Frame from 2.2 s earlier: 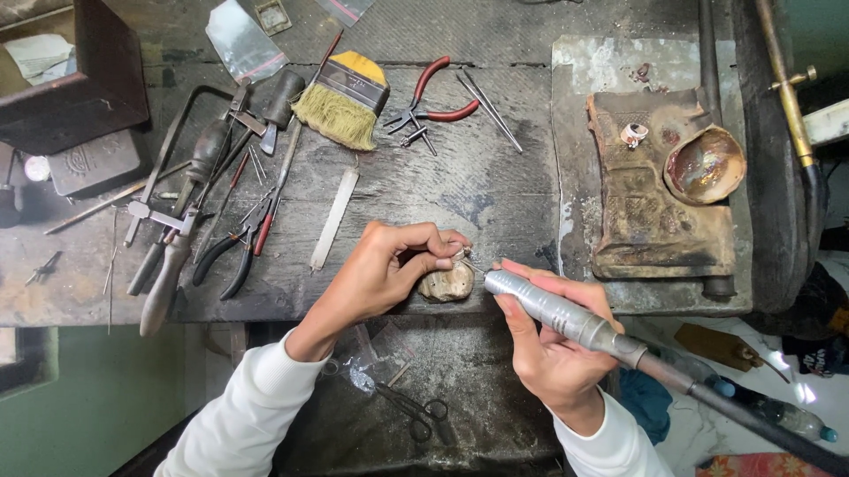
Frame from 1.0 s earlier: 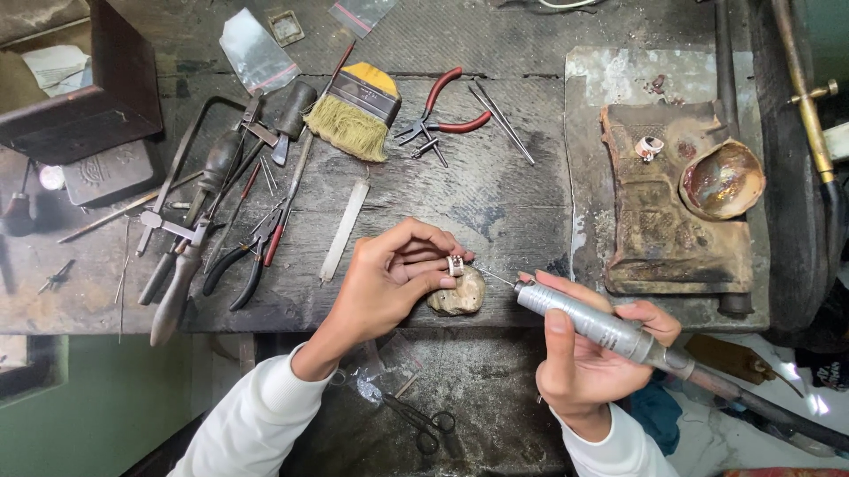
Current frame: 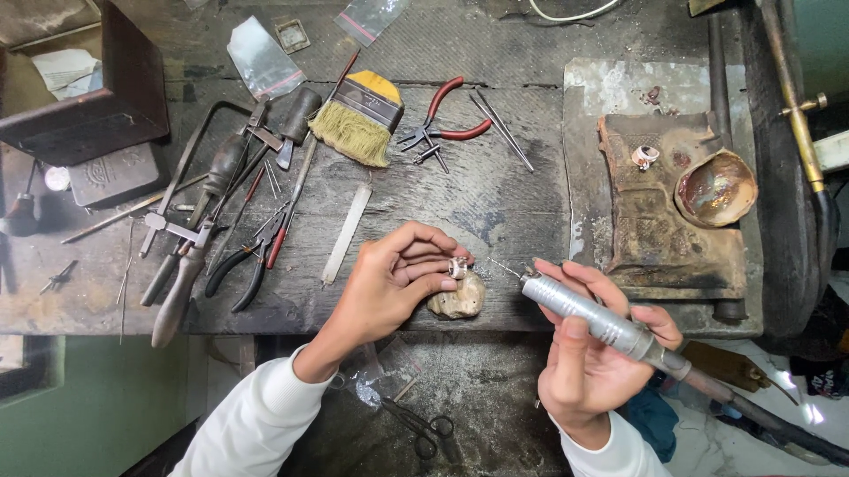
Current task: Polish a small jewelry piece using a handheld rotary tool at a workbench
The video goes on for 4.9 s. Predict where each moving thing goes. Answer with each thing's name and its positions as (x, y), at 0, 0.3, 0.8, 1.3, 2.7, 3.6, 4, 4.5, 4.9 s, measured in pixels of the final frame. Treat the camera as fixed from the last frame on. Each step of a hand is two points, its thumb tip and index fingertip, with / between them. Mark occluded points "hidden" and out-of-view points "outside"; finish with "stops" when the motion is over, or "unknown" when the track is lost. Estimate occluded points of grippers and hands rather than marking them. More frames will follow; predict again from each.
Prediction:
silver rotary tool handpiece: (594, 318) (583, 327) (569, 330) (560, 338) (586, 339) (579, 336) (574, 335) stops
left hand: (456, 282)/(448, 253) (459, 278)/(457, 280) (460, 276)/(451, 282) (459, 273)/(445, 285) (457, 279)/(440, 259) (455, 282)/(436, 260) (454, 282)/(437, 260) (452, 275)/(459, 263) (458, 275)/(456, 281)
right hand: (578, 319)/(633, 312) (553, 320)/(608, 314) (539, 324)/(595, 331) (512, 320)/(547, 316) (553, 326)/(597, 324) (546, 325)/(586, 323) (542, 325)/(581, 320) (535, 318)/(575, 312) (541, 322)/(584, 322)

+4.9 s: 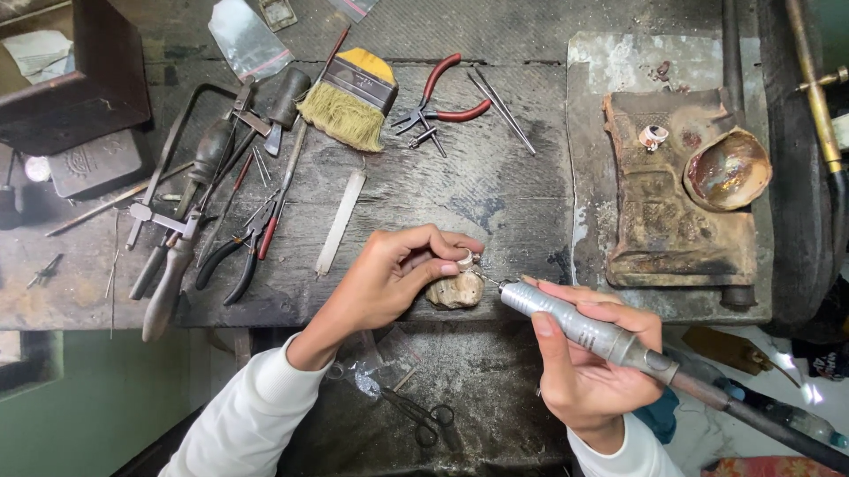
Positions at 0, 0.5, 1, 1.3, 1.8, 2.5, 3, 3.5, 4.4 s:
small silver ring: (466, 260) (469, 259) (470, 258) (469, 258) (469, 259) (465, 259) (446, 236) (447, 239) (459, 254)
silver rotary tool handpiece: (574, 325) (561, 337) (562, 333) (561, 330) (560, 331) (583, 331) (598, 332) (592, 330) (588, 321)
left hand: (456, 264)/(454, 271) (451, 259)/(444, 272) (452, 260)/(443, 273) (454, 261)/(445, 274) (457, 263)/(445, 274) (453, 264)/(458, 257) (434, 236)/(448, 228) (436, 242)/(446, 232) (454, 265)/(457, 241)
right hand: (543, 313)/(588, 312) (518, 316)/(562, 321) (510, 307)/(555, 307) (507, 303)/(548, 305) (505, 304)/(542, 300) (538, 310)/(585, 309) (558, 313)/(613, 315) (553, 312)/(612, 314) (550, 309)/(619, 312)

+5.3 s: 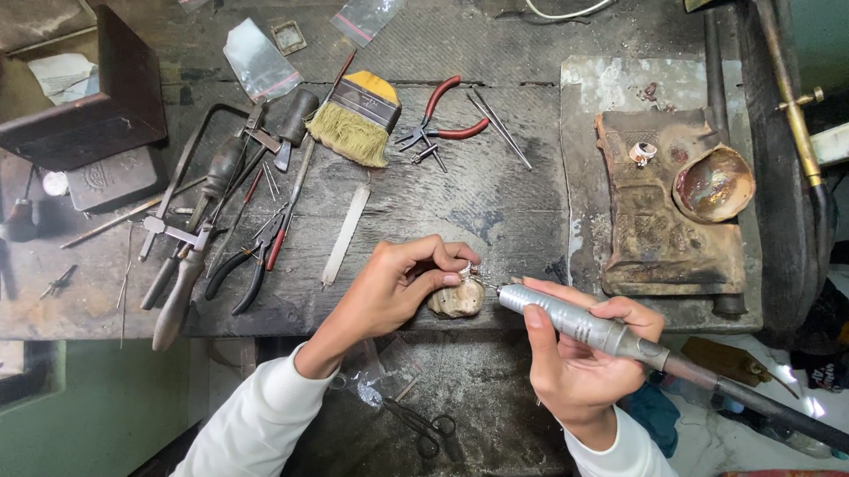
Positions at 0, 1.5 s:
silver rotary tool handpiece: (570, 321) (604, 327)
right hand: (534, 309)/(595, 311) (561, 310)/(597, 304)

